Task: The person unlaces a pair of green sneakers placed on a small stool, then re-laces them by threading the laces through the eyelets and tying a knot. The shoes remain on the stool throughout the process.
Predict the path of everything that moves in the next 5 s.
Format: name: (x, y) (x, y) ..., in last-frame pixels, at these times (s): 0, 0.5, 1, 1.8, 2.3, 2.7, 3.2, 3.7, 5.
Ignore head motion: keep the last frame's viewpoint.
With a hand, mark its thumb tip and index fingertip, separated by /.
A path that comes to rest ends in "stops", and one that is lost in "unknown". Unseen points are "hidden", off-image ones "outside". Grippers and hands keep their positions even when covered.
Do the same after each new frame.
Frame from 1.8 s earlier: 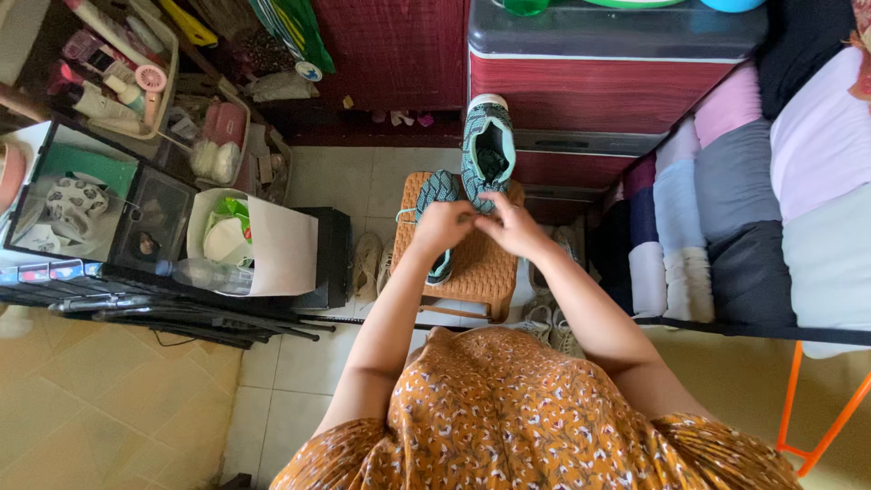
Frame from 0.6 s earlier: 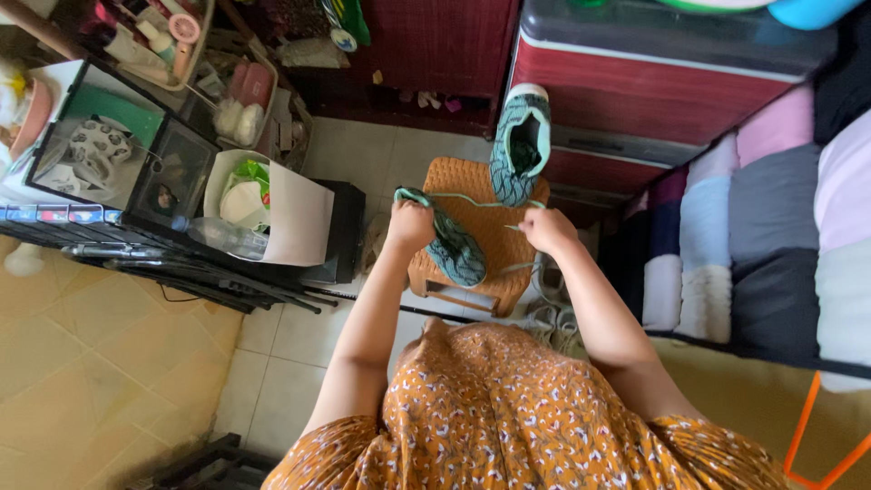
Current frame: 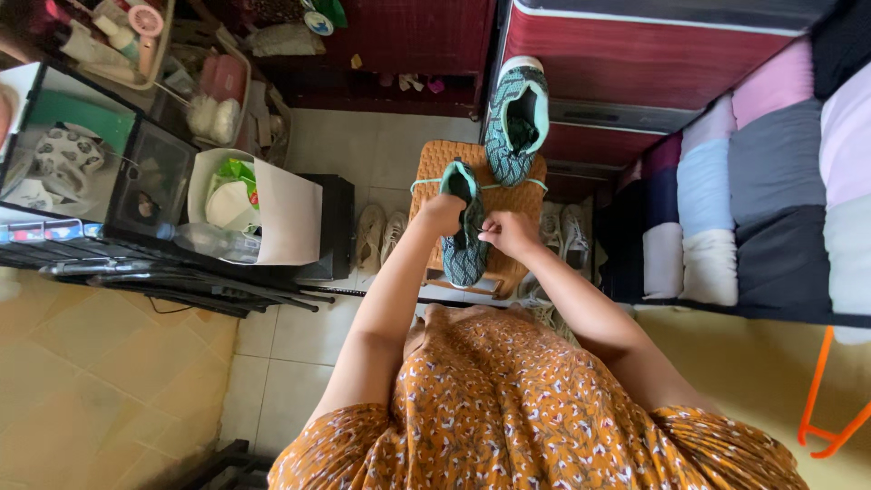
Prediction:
green patterned sneaker: (463, 225) (474, 206) stops
mint green shoelace: (487, 234) (497, 235) (506, 223) (488, 227) (483, 232) (484, 234) (537, 246) (531, 243) (469, 231)
left hand: (461, 223)/(465, 207) (459, 211)/(462, 196) (471, 229)/(471, 223) (473, 229)/(474, 217) (471, 234)/(476, 229) (474, 230)/(477, 228) (471, 229)/(466, 224) (464, 237)/(450, 220) (468, 240)/(456, 219)
right hand: (482, 236)/(488, 229) (498, 238)/(501, 228) (501, 223)/(501, 219) (493, 232)/(493, 228) (486, 232)/(488, 227) (485, 232)/(493, 227) (487, 235)/(480, 223) (478, 234)/(481, 231) (476, 230)/(476, 225)

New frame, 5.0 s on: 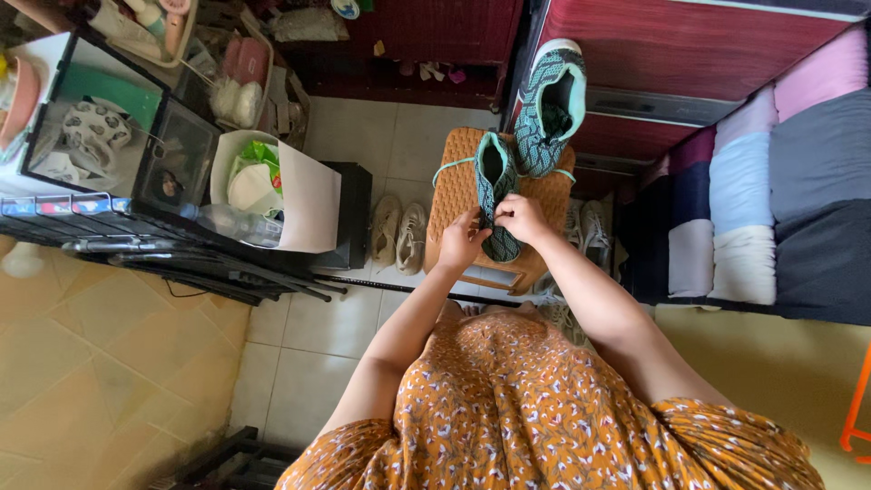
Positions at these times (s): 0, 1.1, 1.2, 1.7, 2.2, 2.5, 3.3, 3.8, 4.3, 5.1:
green patterned sneaker: (497, 192) (492, 188) (493, 189) (498, 194) (492, 189) (495, 189) (485, 172) stops
mint green shoelace: (490, 222) (547, 231) (472, 217) (433, 218) (478, 216) (478, 215) (493, 225) (484, 267) (479, 259) (500, 235)
left hand: (489, 231)/(478, 209) (474, 214)/(468, 212) (456, 206)/(452, 210) (332, 193)/(330, 196) (474, 215)/(470, 208) (458, 218)/(449, 216) (445, 283)/(451, 285) (478, 340)/(483, 341) (470, 340)/(474, 344) (468, 226)/(459, 213)
right hand: (498, 221)/(498, 216) (490, 230)/(491, 199) (489, 231)/(490, 200) (493, 231)/(497, 209) (490, 229)/(491, 205) (498, 222)/(496, 205) (518, 265)/(510, 271) (483, 325)/(478, 328) (488, 325)/(485, 329) (508, 234)/(507, 231)

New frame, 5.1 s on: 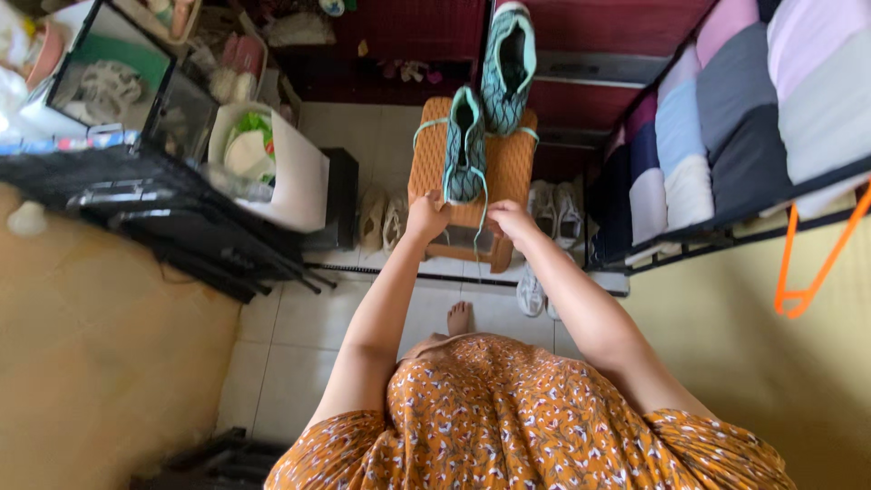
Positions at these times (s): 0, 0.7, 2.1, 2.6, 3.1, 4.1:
mint green shoelace: (479, 211) (477, 186) (465, 168) (473, 186) (453, 243) (458, 238)
left hand: (448, 203)/(439, 192) (452, 178)/(452, 162) (447, 166)/(445, 166) (437, 213)/(438, 218) (449, 294)/(454, 292) (452, 321)/(454, 326)
right hand: (486, 209)/(486, 207) (483, 171)/(484, 169) (477, 155)/(483, 174) (480, 200)/(481, 202) (451, 280)/(451, 283) (453, 291)/(453, 294)

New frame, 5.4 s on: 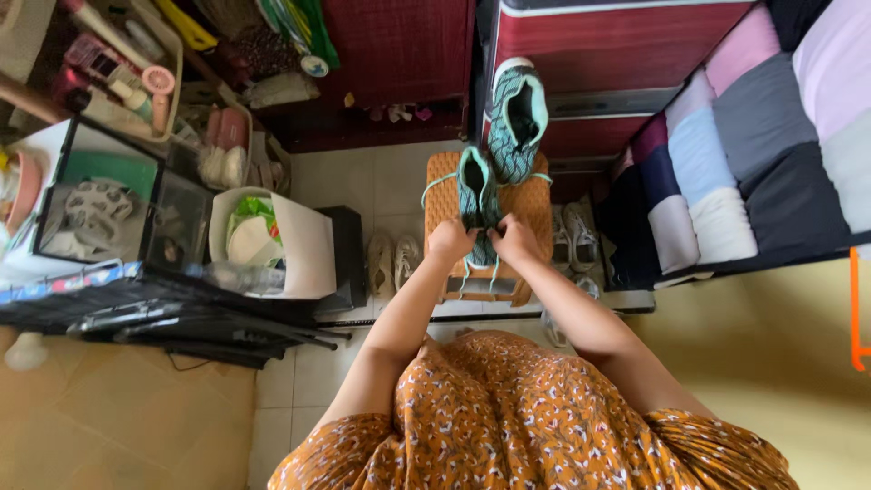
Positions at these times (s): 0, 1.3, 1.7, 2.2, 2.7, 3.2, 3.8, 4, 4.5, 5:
green patterned sneaker: (478, 204) (474, 218) (474, 218) (474, 218) (474, 218) (474, 218) (474, 218) (493, 205) (489, 200) (492, 191)
mint green shoelace: (479, 265) (478, 271) (468, 298) (472, 292) (483, 275) (494, 248) (506, 253) (501, 259) (499, 262) (497, 226)
left hand: (475, 230)/(457, 226) (475, 308)/(475, 313) (474, 357)/(479, 360) (483, 386)/(489, 389) (491, 362)/(497, 361) (478, 358)/(471, 318) (478, 255)/(474, 243) (481, 231)/(468, 231) (477, 227)/(471, 223) (491, 218)/(488, 216)
right hand: (492, 230)/(502, 226) (487, 288)/(482, 294) (472, 346)/(470, 348) (483, 372)/(485, 375) (501, 351)/(504, 356) (530, 318)/(529, 318) (512, 239)/(513, 239) (500, 228)/(509, 225) (506, 226)/(503, 220) (493, 195)/(490, 196)

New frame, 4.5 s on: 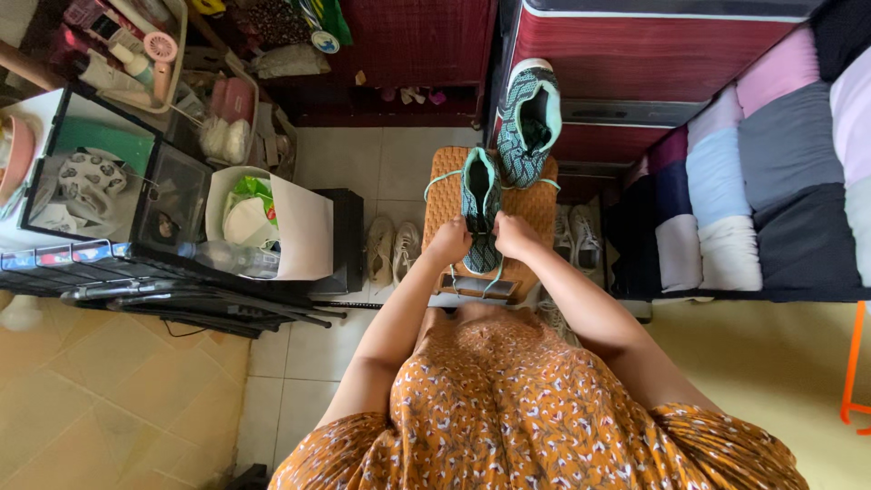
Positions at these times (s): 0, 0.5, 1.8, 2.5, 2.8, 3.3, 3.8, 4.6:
mint green shoelace: (490, 269) (487, 236) (496, 220) (540, 182) (533, 185) (475, 226) (481, 263) (475, 235)
left hand: (469, 232)/(464, 227) (483, 225)/(480, 223) (432, 220)/(439, 222) (519, 180)/(522, 180) (462, 201)/(476, 200) (461, 207)/(459, 207) (461, 215)/(462, 214) (466, 226)/(468, 221)
right hand: (499, 232)/(497, 226) (483, 204)/(481, 205) (535, 211)/(528, 210) (584, 189)/(576, 195) (633, 170)/(625, 171) (487, 221)/(482, 216) stops

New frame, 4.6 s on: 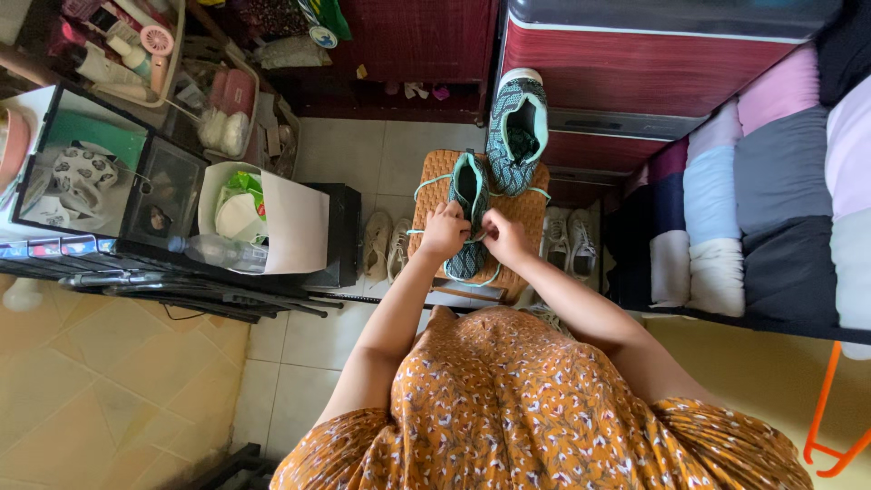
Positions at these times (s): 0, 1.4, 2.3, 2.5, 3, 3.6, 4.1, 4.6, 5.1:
green patterned sneaker: (468, 214) (458, 205) (475, 214) (475, 215) (475, 209) (474, 212) (479, 214) (487, 211) (487, 211)
mint green shoelace: (474, 245) (437, 221) (474, 240) (454, 232) (464, 228) (466, 230) (449, 224) (426, 223) (408, 250)
left hand: (466, 235)/(468, 230) (427, 241)/(418, 238) (466, 211)/(461, 212) (404, 171)/(401, 172) (454, 232)/(456, 225) (449, 234)/(453, 228) (409, 220)/(411, 218) (414, 216)/(406, 216) (317, 187)/(326, 185)
right hand: (483, 236)/(480, 222) (460, 231)/(463, 219) (497, 227)/(485, 221) (497, 224)/(489, 222) (493, 222)/(483, 218) (501, 221)/(489, 222) (508, 219)/(494, 221) (432, 215)/(433, 214) (448, 274)/(452, 272)

